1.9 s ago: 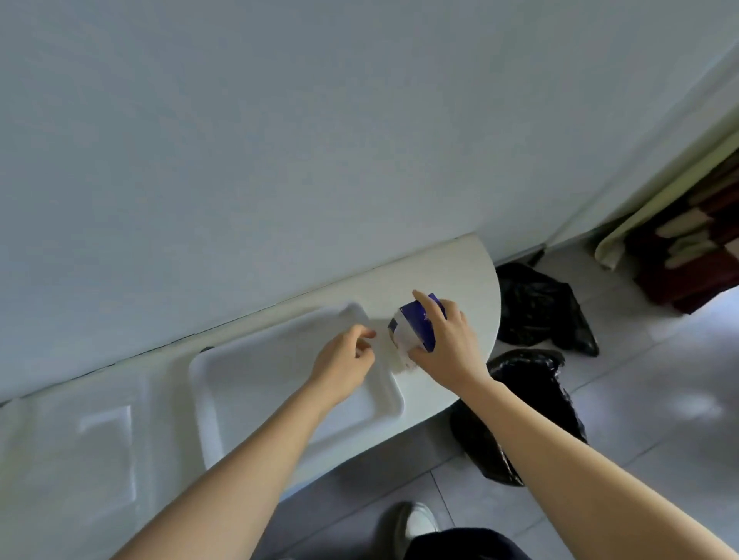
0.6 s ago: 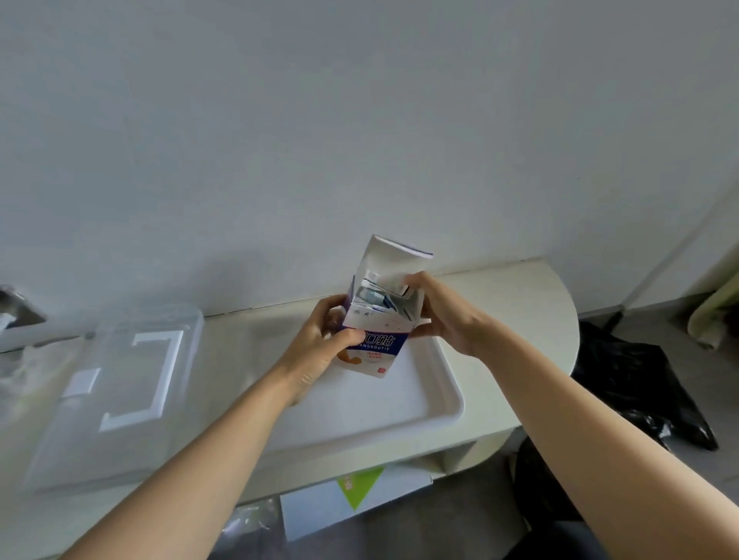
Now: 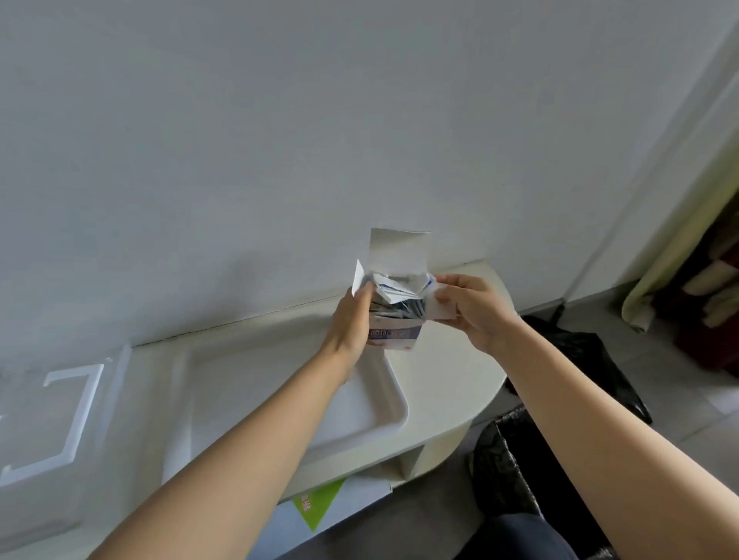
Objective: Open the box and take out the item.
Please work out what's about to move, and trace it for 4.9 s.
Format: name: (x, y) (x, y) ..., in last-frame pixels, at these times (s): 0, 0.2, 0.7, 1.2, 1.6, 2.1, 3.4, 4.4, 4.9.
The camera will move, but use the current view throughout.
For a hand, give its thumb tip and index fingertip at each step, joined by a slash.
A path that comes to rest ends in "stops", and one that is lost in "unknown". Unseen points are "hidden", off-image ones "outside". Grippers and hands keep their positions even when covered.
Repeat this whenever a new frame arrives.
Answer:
blue and white bandage carton: (396, 312) (428, 311) (424, 327) stops
transparent storage box with hinged lid: (52, 439) (52, 439) (52, 439) (52, 439) (52, 439) (52, 439) (36, 465) (18, 470) (6, 473)
small handful of wrapped bandages: hidden hidden (427, 299) (408, 242) (322, 348) (327, 366) stops
left hand: (379, 278)/(392, 294) (404, 275)/(412, 302) (406, 283)/(418, 306) (373, 302)/(384, 309) (249, 366)/(267, 358) outside outside outside outside
right hand: (436, 294)/(427, 284) (467, 304)/(460, 293) (429, 310)/(438, 280) (412, 254)/(429, 272) (323, 345)/(330, 343) (98, 436)/(120, 367) (57, 499)/(38, 401) (56, 344)/(130, 330) (69, 422)/(113, 368)

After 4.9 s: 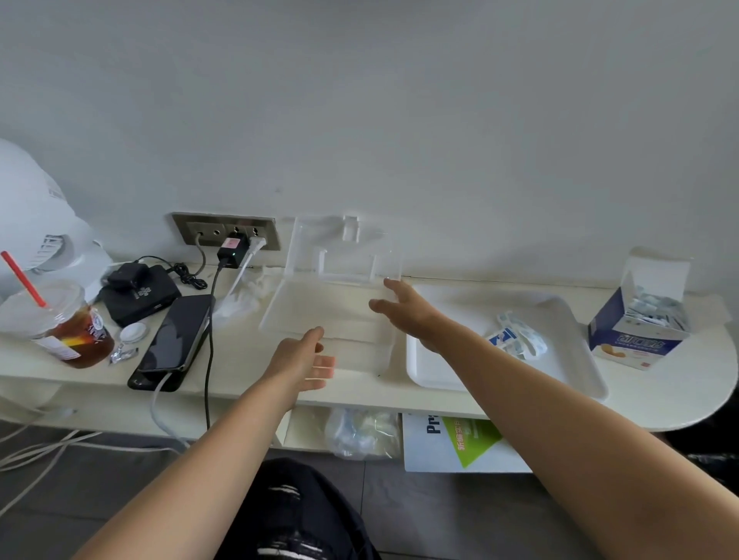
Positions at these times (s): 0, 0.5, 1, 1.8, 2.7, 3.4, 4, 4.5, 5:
blue and white bandage carton: (637, 330) (637, 330) (640, 322) (493, 320) (463, 312) (485, 326) (455, 300) (476, 308) (522, 307)
large handful of wrapped bandages: hidden hidden hidden hidden (527, 309) (542, 311) (519, 327) (534, 343) (534, 343)
left hand: (322, 330)/(326, 351) (394, 337)/(383, 319) (513, 342)/(514, 340) (496, 307)/(478, 307) (455, 295)/(454, 300) (484, 325)/(455, 298) (457, 322)/(430, 310) (463, 332)/(447, 309) (510, 335)/(492, 301)
right hand: (370, 300)/(385, 278) (447, 312)/(438, 302) (626, 341)/(631, 320) (549, 292)/(532, 288) (546, 296)/(538, 309) (534, 296)/(532, 311) (545, 332)/(539, 339) (521, 306)/(515, 285) (523, 329)/(533, 295)

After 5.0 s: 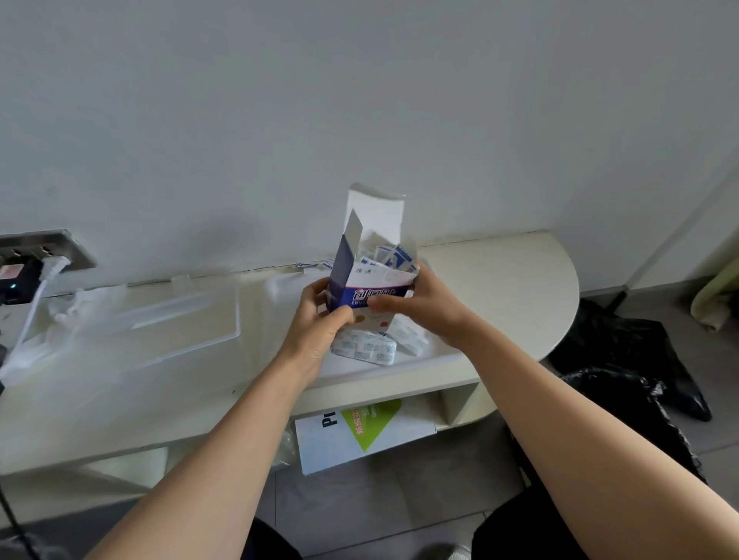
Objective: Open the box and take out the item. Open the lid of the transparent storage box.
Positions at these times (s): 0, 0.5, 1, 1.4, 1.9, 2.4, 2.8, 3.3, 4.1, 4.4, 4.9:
blue and white bandage carton: (372, 281) (481, 261) (485, 268) stops
blue and white wrapped bandage: hidden (321, 265) (330, 262) (336, 260) (342, 258) (336, 300) (307, 299) stops
stack of pale patterned bandages: hidden hidden hidden hidden hidden hidden (369, 350) (359, 344) (369, 336) (379, 338) (380, 331)
left hand: (357, 315)/(342, 280) (404, 326)/(407, 288) (327, 256)/(306, 255) (340, 250)/(296, 258) (335, 253)/(327, 250) (325, 312)/(318, 299) (362, 337)/(334, 317) (353, 352)/(348, 342) (360, 350)/(360, 329) (368, 340)/(368, 335) (357, 337)/(360, 333)
right hand: (370, 306)/(382, 266) (471, 274)/(506, 251) (454, 256)/(459, 234) (363, 285)/(362, 264) (373, 268)/(369, 264) (386, 322)/(394, 296) (386, 319)/(395, 309) (370, 357)/(372, 344) (379, 346)/(380, 333) (379, 349)/(379, 331) (393, 338)/(392, 331)

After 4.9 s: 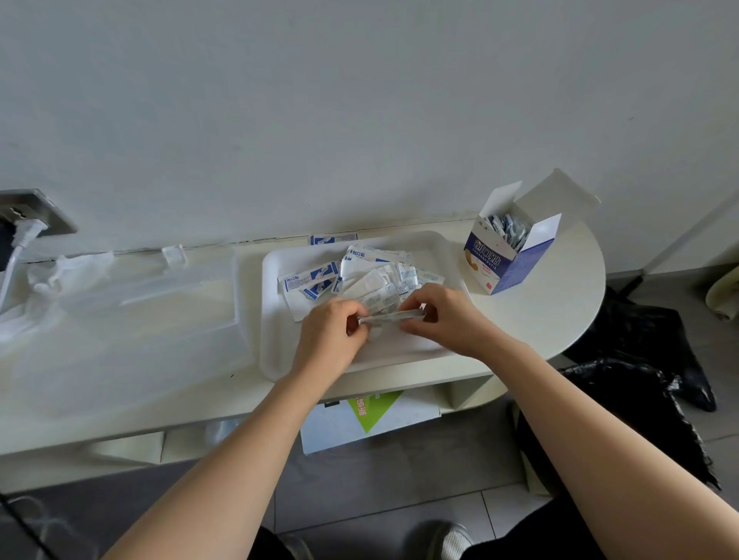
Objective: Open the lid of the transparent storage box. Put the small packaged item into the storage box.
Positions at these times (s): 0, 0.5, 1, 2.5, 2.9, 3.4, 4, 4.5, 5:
stack of pale patterned bandages: (390, 316) (264, 271) (168, 364) (128, 397) stops
stack of blue and white bandages: hidden hidden hidden hidden hidden (359, 310) (372, 301) (389, 296) (376, 297)
left hand: (365, 322)/(368, 318) (245, 281)/(244, 290) (58, 360)/(54, 344) (45, 374)/(32, 348) (151, 308)/(166, 293) (329, 312)/(337, 295) (335, 310)/(335, 291) (361, 312)/(354, 281) (351, 312)/(350, 304)
right hand: (404, 324)/(403, 317) (287, 261)/(281, 265) (182, 347)/(173, 357) (146, 366)/(164, 367) (278, 263)/(263, 269) (373, 315)/(373, 307) (393, 302)/(394, 299) (420, 294)/(422, 280) (401, 266)/(397, 275)

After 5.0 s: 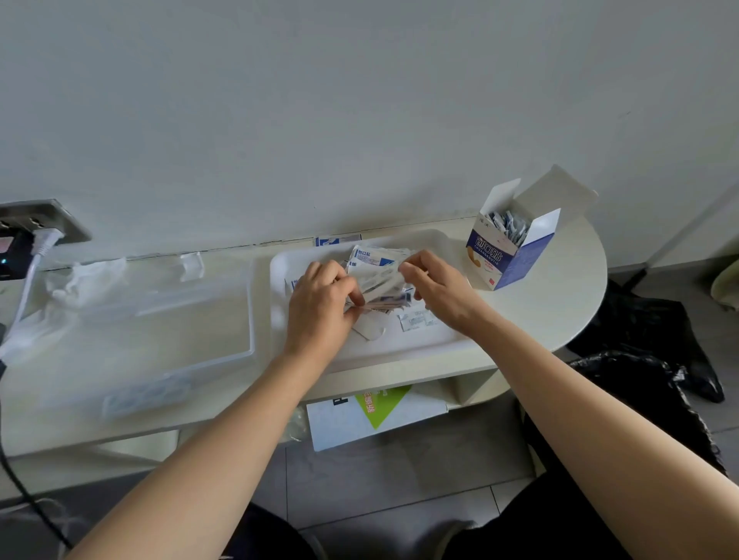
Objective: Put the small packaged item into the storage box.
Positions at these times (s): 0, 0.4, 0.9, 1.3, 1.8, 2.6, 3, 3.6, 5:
stack of blue and white bandages: (381, 294) (365, 302) (348, 292) (356, 303) (345, 304) (350, 298) (337, 304) (351, 303) (354, 313)
left hand: (357, 310)/(355, 302) (350, 303)/(355, 285) (356, 285)/(368, 277) (367, 293)/(379, 297) (361, 293)/(373, 293) (350, 294)/(365, 279) (344, 299)/(356, 287) (359, 291)/(381, 292) (335, 306)/(347, 304)
right hand: (405, 263)/(400, 272) (375, 304)/(378, 310) (375, 279)/(381, 291) (376, 280)/(382, 295) (374, 295)/(366, 291) (365, 293)/(370, 290) (407, 269)/(411, 271) (360, 310)/(369, 303) (378, 312)/(373, 308)

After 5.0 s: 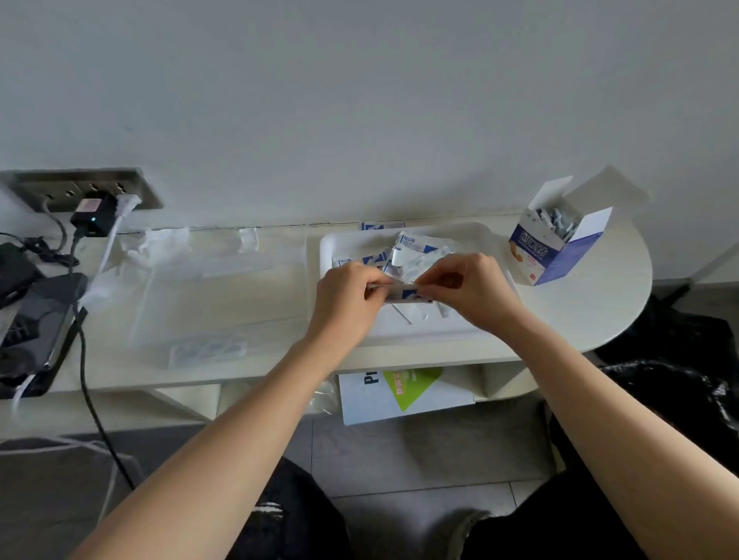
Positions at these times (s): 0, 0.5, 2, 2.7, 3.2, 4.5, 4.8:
stack of blue and white bandages: (401, 291) (222, 288) (270, 347) stops
white wrapped bandage strip: hidden hidden (385, 303) (393, 297) (394, 300) (402, 300) (409, 287)
left hand: (384, 283)/(394, 282) (213, 281)/(223, 272) (290, 234)/(309, 230) (386, 305)/(373, 278) (386, 307)/(383, 288) (369, 291)/(380, 288) (382, 289)/(393, 279)
right hand: (423, 292)/(418, 288) (245, 279)/(234, 276) (369, 246)/(357, 253) (401, 314)/(414, 294) (407, 316)/(408, 288) (412, 291)/(404, 289) (425, 294)/(424, 295)

